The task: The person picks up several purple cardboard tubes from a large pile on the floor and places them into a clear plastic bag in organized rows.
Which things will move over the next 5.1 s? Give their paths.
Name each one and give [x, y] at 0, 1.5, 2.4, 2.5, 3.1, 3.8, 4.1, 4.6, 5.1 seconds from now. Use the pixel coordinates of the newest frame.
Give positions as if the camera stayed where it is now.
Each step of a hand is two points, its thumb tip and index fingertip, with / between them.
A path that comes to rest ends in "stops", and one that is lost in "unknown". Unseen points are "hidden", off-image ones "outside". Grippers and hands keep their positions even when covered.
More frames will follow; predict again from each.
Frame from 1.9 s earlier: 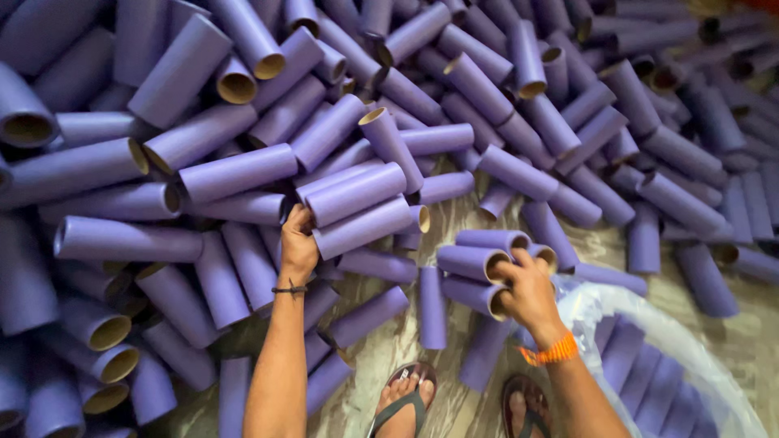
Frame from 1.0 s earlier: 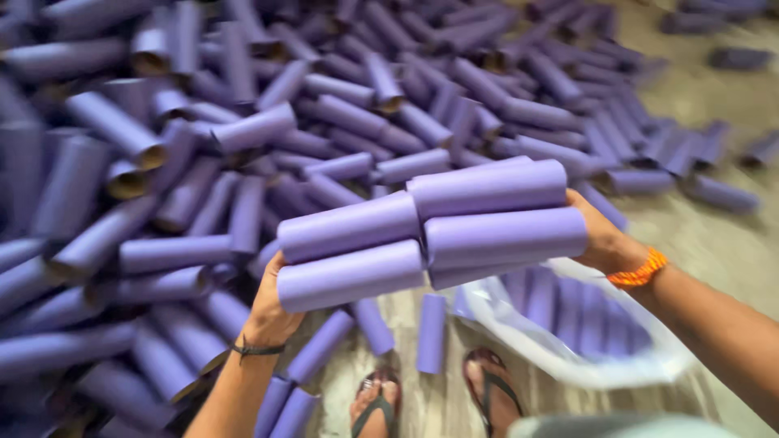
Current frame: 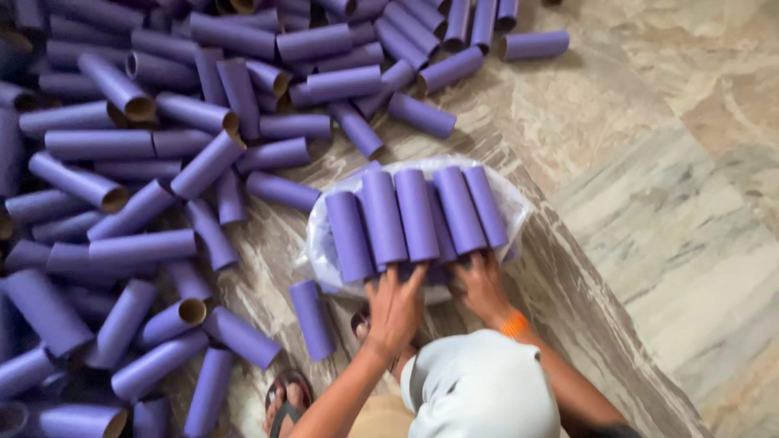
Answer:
clear plastic bag: [414, 231] [408, 239] [415, 252] [411, 247] [413, 251] [413, 247] [430, 240] [433, 219] [433, 219]
bunch of purple cardboard tubes: [383, 221] [373, 239] [369, 249] [370, 247] [371, 256] stops
bunch of purple cardboard tubes: [466, 211] [449, 238] [449, 238] [449, 238] [461, 234] [466, 227] stops
bunch of purple cardboard tubes: hidden hidden hidden hidden hidden hidden hidden [278, 366] [288, 335]
left hand: [419, 299]/[423, 266] [263, 280]/[260, 255] [408, 278]/[424, 248] [373, 283]/[389, 250] [516, 253]/[518, 233] [299, 267]/[285, 256] [267, 257]/[276, 256] [212, 395]/[200, 375] outside/[215, 436]
right hand: [455, 295]/[447, 265] [542, 235]/[545, 228] [542, 236]/[536, 233] [535, 234]/[530, 230] [523, 237]/[519, 227] [512, 220]/[503, 210] [569, 193]/[563, 182] [364, 352]/[335, 321] [309, 351]/[304, 336]

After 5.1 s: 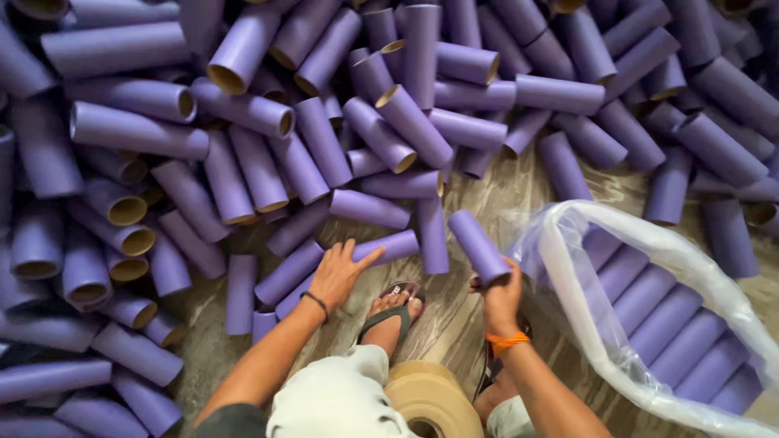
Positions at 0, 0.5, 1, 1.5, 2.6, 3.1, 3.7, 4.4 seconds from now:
bunch of purple cardboard tubes: [298, 296] [298, 296] [277, 316] [242, 317] [290, 350] [324, 347] [228, 339] [511, 246]
bunch of purple cardboard tubes: [478, 246] [465, 238] [436, 269] [444, 272] [398, 257] [397, 255] [435, 248] outside
left hand: [351, 269]/[381, 246] [400, 297]/[416, 264] [284, 342]/[273, 326] [239, 324]/[238, 309] [252, 374]/[256, 358] [292, 383]/[289, 371] [193, 392]/[191, 376] [488, 296]/[522, 251]
right hand: [484, 274]/[492, 261] [470, 255]/[465, 256] [441, 263]/[429, 260] [421, 249]/[416, 240] [409, 295]/[409, 269] [409, 271]/[409, 249] [438, 275]/[427, 269] outside

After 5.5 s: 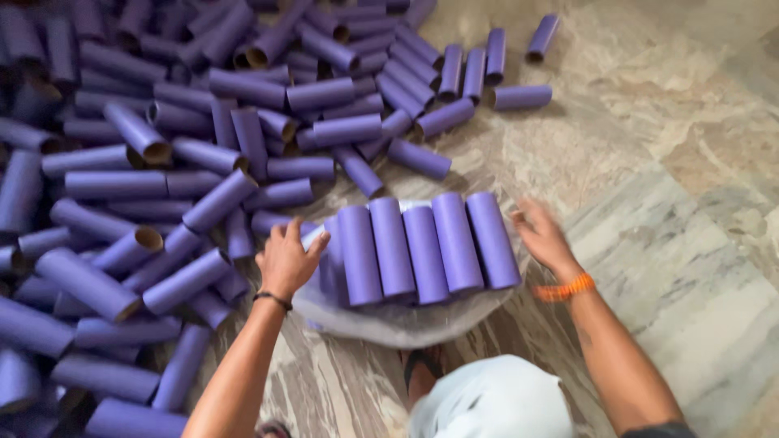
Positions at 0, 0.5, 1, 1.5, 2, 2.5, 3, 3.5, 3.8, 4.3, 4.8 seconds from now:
clear plastic bag: [408, 280] [413, 260] [424, 270] [429, 257] [439, 265] [443, 257] [436, 259] [446, 243] [378, 250] stops
bunch of purple cardboard tubes: [375, 252] [375, 252] [375, 252] [375, 252] [368, 278] [369, 282] [353, 299] [338, 299] stops
bunch of purple cardboard tubes: hidden hidden hidden hidden hidden hidden hidden hidden hidden outside [176, 376]
left hand: [326, 238]/[299, 219] [327, 202]/[313, 196] [302, 296]/[299, 287] [287, 303]/[292, 288] [296, 305]/[302, 293] [282, 302]/[278, 288] [256, 320]/[255, 300] [284, 312]/[269, 290] outside outside outside
right hand: [512, 214]/[513, 205] [497, 190]/[506, 194] [561, 257]/[562, 256] [556, 201]/[557, 193] [366, 356]/[337, 318] [312, 351]/[300, 338] [347, 337]/[323, 301] [341, 347]/[316, 335] [283, 348]/[258, 333] outside [205, 380]/[185, 360]

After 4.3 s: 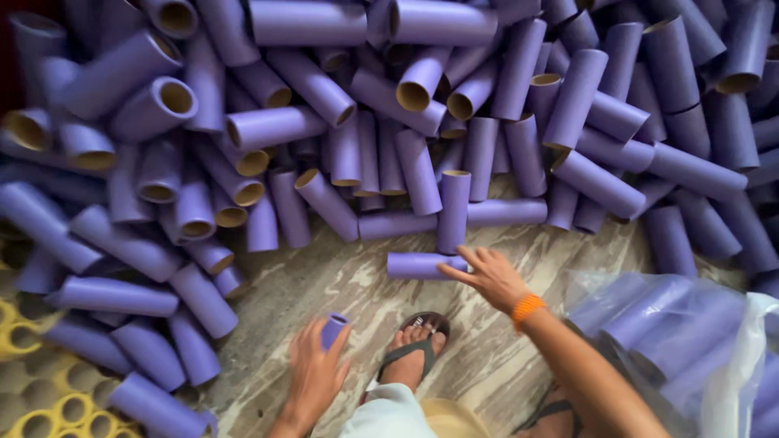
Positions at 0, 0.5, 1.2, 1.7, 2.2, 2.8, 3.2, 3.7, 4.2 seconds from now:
bunch of purple cardboard tubes: [333, 331] [319, 318] [310, 238] [396, 275] [363, 144] [368, 158] [362, 224] [432, 269] [536, 311]
bunch of purple cardboard tubes: [426, 265] [526, 201] [470, 240] [506, 177] [499, 184] [466, 177] [487, 179] [560, 306] [615, 393]
left hand: [346, 365]/[344, 329] [306, 347]/[300, 322] [275, 250]/[288, 231] [358, 275]/[362, 264] [335, 174]/[336, 168] [334, 194]/[346, 184] [341, 255]/[331, 238] [432, 283]/[444, 283] [485, 297]/[519, 291]
right hand: [477, 274]/[438, 263] [531, 232]/[541, 204] [481, 266]/[462, 256] [510, 207]/[503, 199] [495, 207]/[487, 197] [475, 192]/[461, 182] [512, 199]/[510, 187] [556, 330]/[544, 311] [649, 431]/[646, 406]

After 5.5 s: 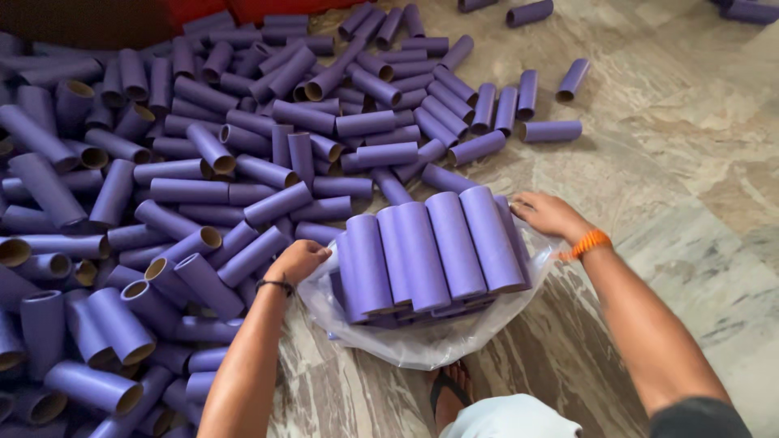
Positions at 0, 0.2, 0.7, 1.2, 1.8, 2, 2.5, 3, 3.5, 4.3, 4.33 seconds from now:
clear plastic bag: [424, 286] [425, 283] [429, 277] [402, 264] [407, 249] [407, 254] [405, 256] [407, 261] [426, 274] [384, 298] [382, 298]
bunch of purple cardboard tubes: [387, 262] [387, 262] [387, 262] [387, 262] [387, 262] [387, 262] [387, 262] [387, 262] [366, 280] [347, 286] [345, 286]
bunch of purple cardboard tubes: [477, 241] [477, 241] [477, 241] [477, 241] [459, 226] [486, 241] [471, 245] [457, 242] [465, 248] stops
left hand: [331, 252]/[325, 255] [315, 235]/[314, 239] [339, 297]/[334, 269] [233, 276]/[233, 263] [474, 248]/[482, 223] [531, 291]/[532, 270] [445, 286]/[450, 253] [520, 268]/[517, 237] [299, 280]/[304, 267] [269, 296]/[276, 281] [269, 296]/[275, 280]
right hand: [511, 209]/[512, 199] [510, 195]/[515, 195] [535, 252]/[523, 245] [576, 221]/[579, 222] [550, 230]/[542, 214] [556, 227]/[546, 209] [547, 231]/[538, 207] [543, 236]/[538, 207] [400, 300]/[368, 284] [293, 310]/[294, 302] [292, 310]/[293, 303]

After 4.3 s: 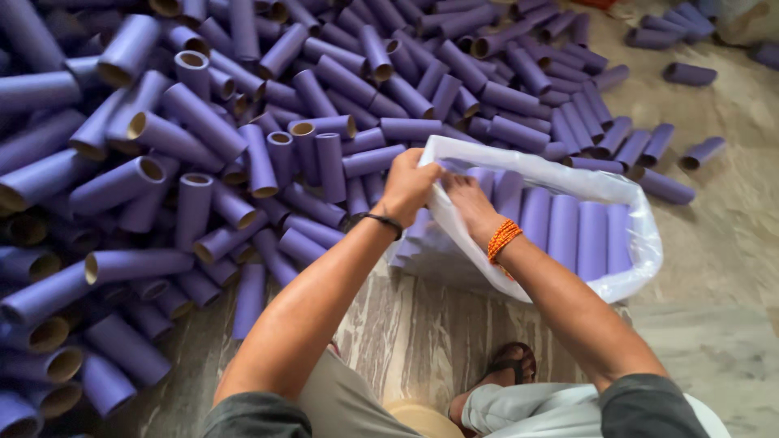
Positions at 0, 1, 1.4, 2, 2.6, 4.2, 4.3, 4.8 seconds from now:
bunch of purple cardboard tubes: [489, 201] hidden hidden hidden hidden hidden hidden [535, 200]
bunch of purple cardboard tubes: hidden [261, 276] [270, 333] [221, 367] outside [114, 366] [180, 428] [240, 262]
bunch of purple cardboard tubes: hidden [302, 259] [301, 212] [237, 133] [153, 272] [310, 249] [332, 276] [438, 248]
left hand: [440, 170]/[444, 161] [268, 302]/[262, 276] [258, 367]/[250, 359] [194, 395]/[141, 389] outside [106, 418]/[82, 408] outside/[190, 421] [225, 330]/[245, 303]
right hand: [425, 201]/[423, 198] [331, 269]/[323, 243] [320, 221]/[308, 229] [257, 153]/[246, 153] [188, 257]/[166, 238] [339, 265]/[330, 248] [353, 294]/[335, 282] [507, 290]/[490, 260]

